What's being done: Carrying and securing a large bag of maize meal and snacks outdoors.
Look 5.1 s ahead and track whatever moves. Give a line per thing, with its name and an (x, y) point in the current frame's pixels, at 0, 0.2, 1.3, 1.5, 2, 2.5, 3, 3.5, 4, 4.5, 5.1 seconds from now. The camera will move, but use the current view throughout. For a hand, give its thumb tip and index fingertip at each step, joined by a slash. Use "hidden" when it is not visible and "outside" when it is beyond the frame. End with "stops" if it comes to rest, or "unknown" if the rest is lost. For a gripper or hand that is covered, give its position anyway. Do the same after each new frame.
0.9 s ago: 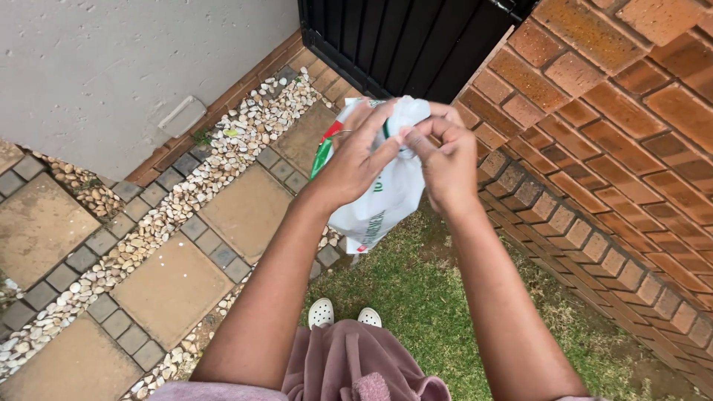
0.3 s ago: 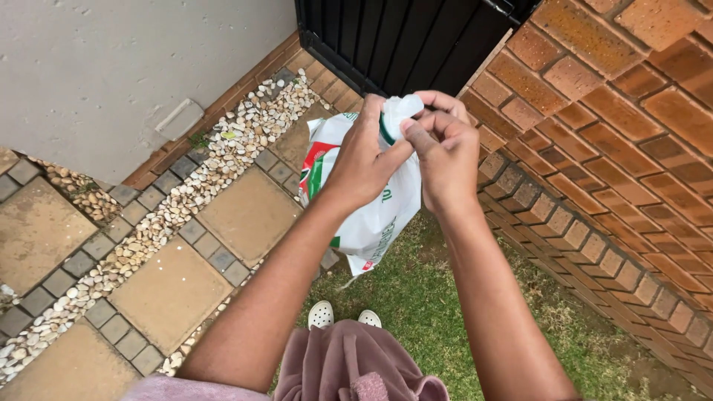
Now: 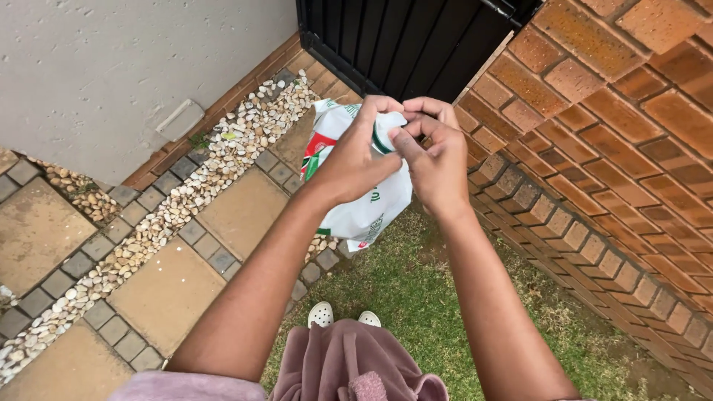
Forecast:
white maize meal bag: (362, 189) (362, 191) (341, 137) (361, 155) (378, 157) (375, 144) (375, 84) (366, 76) (356, 73) (362, 90) (340, 130)
black metal gate: (401, 42) (401, 42) (401, 42) (401, 42) (401, 42) (401, 42) (401, 42) outside outside outside outside
left hand: (403, 146)/(397, 109) (410, 142)/(397, 94) (425, 121)/(405, 14) (393, 154)/(347, 19) (376, 139)/(363, 126) (370, 96)/(368, 88) (362, 65)/(356, 63) (354, 56)/(348, 57) (345, 57)/(339, 58) (342, 58)/(337, 59) (316, 91)/(307, 87)
right hand: (393, 135)/(398, 143) (394, 119)/(398, 128) (383, 134)/(392, 108) (374, 123)/(390, 97) (388, 120)/(404, 95) (418, 99)/(419, 84) (453, 32)/(438, 52) (431, 17)/(420, 27) (426, 2)/(429, 1) outside (431, 51)/(446, 42)

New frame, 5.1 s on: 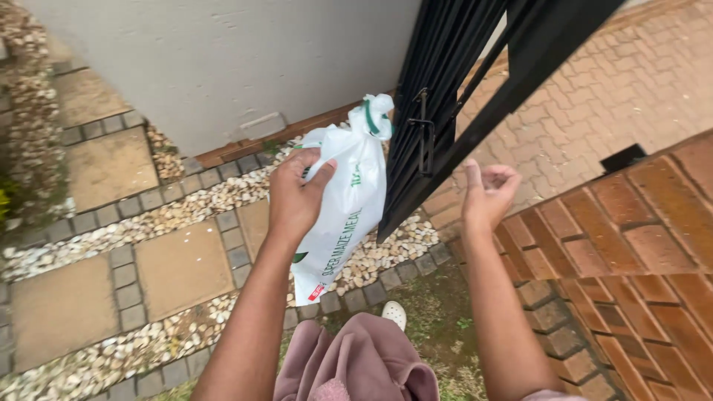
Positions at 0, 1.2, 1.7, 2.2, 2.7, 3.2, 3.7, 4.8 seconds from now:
white maize meal bag: (340, 200) (344, 112) (386, 79) (490, 105) outside outside hidden outside
black metal gate: (451, 89) (286, 15) (286, 15) (286, 15) hidden hidden hidden hidden
left hand: (330, 162)/(327, 156) (343, 63)/(336, 77) outside/(365, 28) (538, 4)/(492, 32) outside unknown
right hand: (465, 162)/(485, 159) (431, 74)/(405, 88) (461, 49)/(442, 64) (605, 90)/(571, 98) outside unknown

